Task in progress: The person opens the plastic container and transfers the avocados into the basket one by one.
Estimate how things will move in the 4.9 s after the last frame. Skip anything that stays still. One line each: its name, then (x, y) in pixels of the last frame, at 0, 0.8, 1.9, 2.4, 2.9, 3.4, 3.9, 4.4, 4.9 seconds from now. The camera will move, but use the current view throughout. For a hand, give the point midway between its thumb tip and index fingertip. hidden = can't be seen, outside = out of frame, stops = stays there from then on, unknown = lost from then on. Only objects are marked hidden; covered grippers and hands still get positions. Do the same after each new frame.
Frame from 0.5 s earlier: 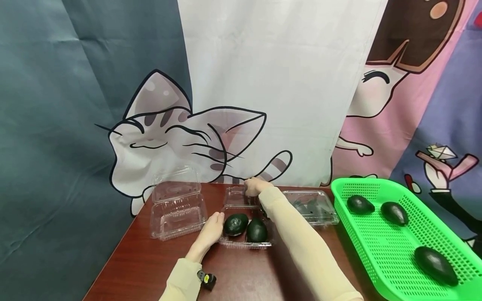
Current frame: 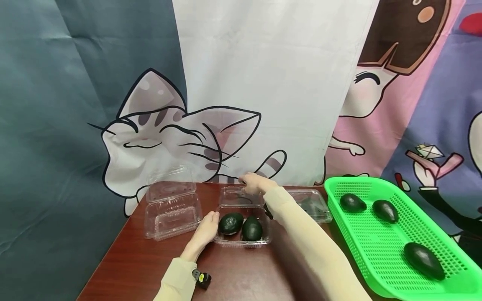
dark green avocado: (230, 223) (230, 223) (229, 222) (231, 210) (233, 205) (244, 196) (275, 178) (307, 172) (338, 183)
right hand: (238, 186) (230, 211) (228, 224) (229, 213) (231, 208) (240, 198) (272, 180) (305, 174) (336, 184)

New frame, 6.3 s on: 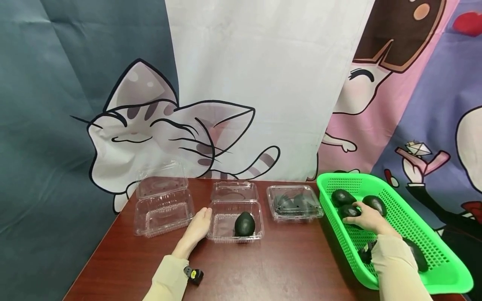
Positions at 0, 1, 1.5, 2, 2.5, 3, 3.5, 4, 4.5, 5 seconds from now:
dark green avocado: (245, 224) (245, 224) (245, 224) (245, 224) (245, 224) (243, 225) (235, 225) (232, 225) (232, 222) (237, 215)
right hand: (350, 213) (353, 206) (344, 184) (294, 188) (255, 215) (244, 225) (232, 226) (228, 227) (228, 224) (233, 216)

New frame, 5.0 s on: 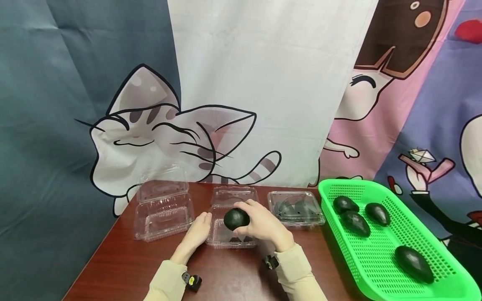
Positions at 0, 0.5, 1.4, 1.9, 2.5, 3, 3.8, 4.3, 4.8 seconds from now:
dark green avocado: (236, 220) (250, 210) (349, 183) (368, 202) (368, 231) (368, 238) (367, 237) (371, 247) (371, 247)
right hand: (233, 221) (245, 213) (346, 183) (367, 200) (366, 227) (364, 234) (364, 233) (366, 223) (356, 208)

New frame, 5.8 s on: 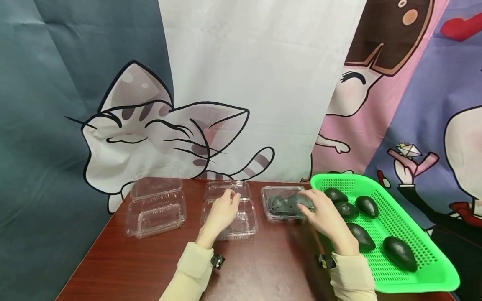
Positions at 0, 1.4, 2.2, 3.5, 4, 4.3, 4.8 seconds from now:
left hand: (238, 195) (262, 201) (263, 207) stops
right hand: (299, 200) (272, 219) (268, 218) (268, 200) (265, 210) (273, 217) (298, 216)

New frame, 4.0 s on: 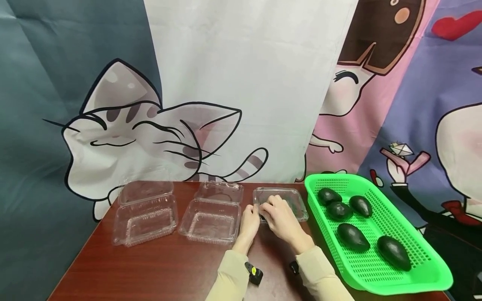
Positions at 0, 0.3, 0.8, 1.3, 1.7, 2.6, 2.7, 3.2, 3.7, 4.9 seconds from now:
right hand: (260, 213) (268, 220) (293, 218) (295, 211) (298, 196) (294, 177) (292, 175) (288, 166) (284, 160) (284, 166)

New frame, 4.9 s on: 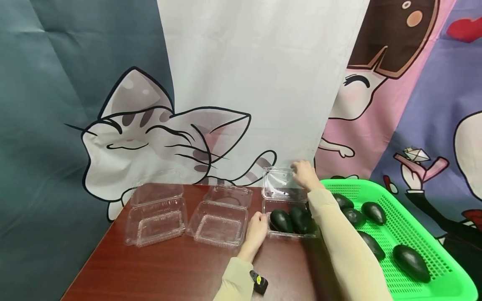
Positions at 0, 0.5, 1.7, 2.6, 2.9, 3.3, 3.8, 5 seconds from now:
dark green avocado: (282, 221) (282, 221) (278, 219) (275, 218) (274, 216) (275, 211) (275, 206) (336, 182)
right hand: (293, 170) (294, 177) (276, 218) (272, 219) (272, 217) (272, 213) (274, 208) (333, 181)

